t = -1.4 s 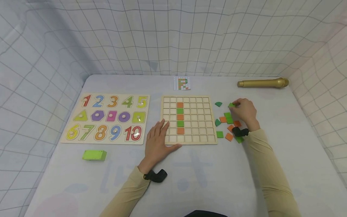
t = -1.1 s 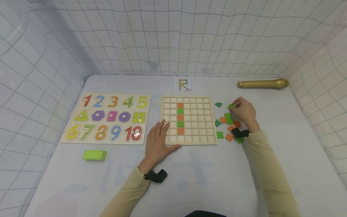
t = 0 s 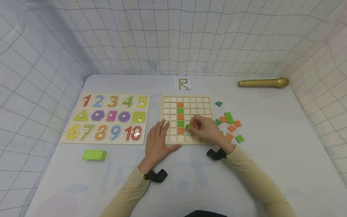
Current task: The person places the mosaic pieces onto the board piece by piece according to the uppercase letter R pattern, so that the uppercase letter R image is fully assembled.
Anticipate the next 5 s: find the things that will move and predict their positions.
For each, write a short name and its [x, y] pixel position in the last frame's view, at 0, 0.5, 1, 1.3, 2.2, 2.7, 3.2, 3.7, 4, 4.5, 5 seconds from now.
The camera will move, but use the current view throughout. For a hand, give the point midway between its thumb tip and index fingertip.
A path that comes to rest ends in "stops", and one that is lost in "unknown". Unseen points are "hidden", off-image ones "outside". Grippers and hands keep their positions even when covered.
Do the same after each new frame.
light green square tile: [189, 127] [181, 135] [181, 138] stops
light green square tile: [228, 115] [228, 115] [228, 115] [228, 115] [228, 115] [228, 115] [228, 115] [228, 115] [228, 112] [208, 105] [189, 104]
right hand: [184, 127] [176, 136] [177, 137] [177, 137] [190, 117] [213, 105] [222, 109] [223, 114] [221, 112] [201, 105] [183, 103]

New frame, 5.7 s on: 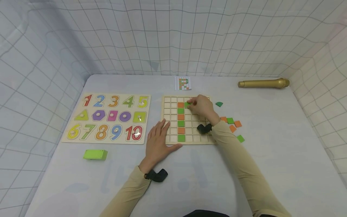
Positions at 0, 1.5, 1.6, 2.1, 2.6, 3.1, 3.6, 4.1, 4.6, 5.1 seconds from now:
orange square tile: [224, 119] [224, 119] [224, 119] [224, 119] [224, 120] [224, 120] [224, 113] [207, 105] [195, 104] [194, 105]
right hand: [182, 105] [208, 99] [210, 101] [215, 113] [216, 119] [218, 120] [217, 114] [201, 107] [190, 104] [188, 103]

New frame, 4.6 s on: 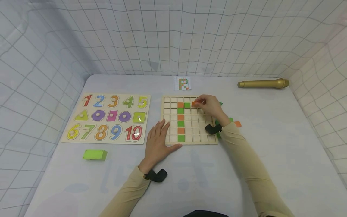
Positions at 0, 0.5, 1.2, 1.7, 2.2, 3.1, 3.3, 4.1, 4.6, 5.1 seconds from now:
dark green quarter-circle tile: [221, 104] [221, 104] [221, 104] [221, 104] [221, 104] [219, 104] [219, 105] [202, 104] stops
right hand: [190, 104] [188, 103] [190, 102] [206, 94] [213, 98] [214, 105] [215, 106] [198, 105] stops

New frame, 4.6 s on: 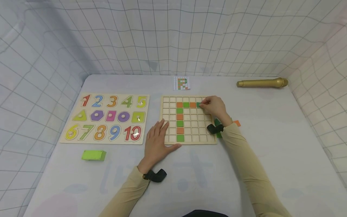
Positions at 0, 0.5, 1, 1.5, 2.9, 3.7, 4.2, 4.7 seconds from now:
light green square tile: [229, 120] [229, 120] [229, 120] [229, 120] [228, 118] [207, 111] [201, 111] [200, 111]
right hand: [195, 105] [196, 107] [205, 102] [222, 105] [222, 120] [201, 111] [195, 109] [195, 110]

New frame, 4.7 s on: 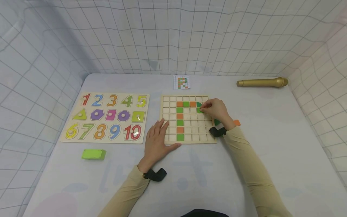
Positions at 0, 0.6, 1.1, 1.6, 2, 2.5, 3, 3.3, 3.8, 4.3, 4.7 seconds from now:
dark green quarter-circle tile: [217, 122] [217, 122] [217, 122] [217, 122] [217, 122] [217, 122] [218, 122] [217, 122] [216, 116] [205, 114] [201, 116]
right hand: [195, 110] [195, 108] [206, 105] [213, 112] [212, 118] [212, 122] [213, 123] [212, 123] [212, 117] [201, 114] [195, 114]

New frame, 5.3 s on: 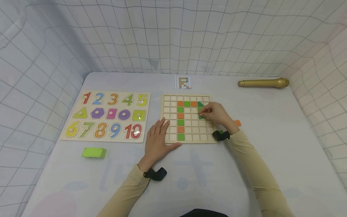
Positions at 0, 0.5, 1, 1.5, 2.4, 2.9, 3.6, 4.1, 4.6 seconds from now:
orange square tile: [238, 123] [238, 123] [238, 123] [238, 123] [238, 123] [237, 123] [236, 121] [216, 113] [196, 115]
right hand: [194, 114] [195, 115] [195, 117] [206, 110] [232, 114] [233, 121] [230, 122] [211, 114] [190, 115]

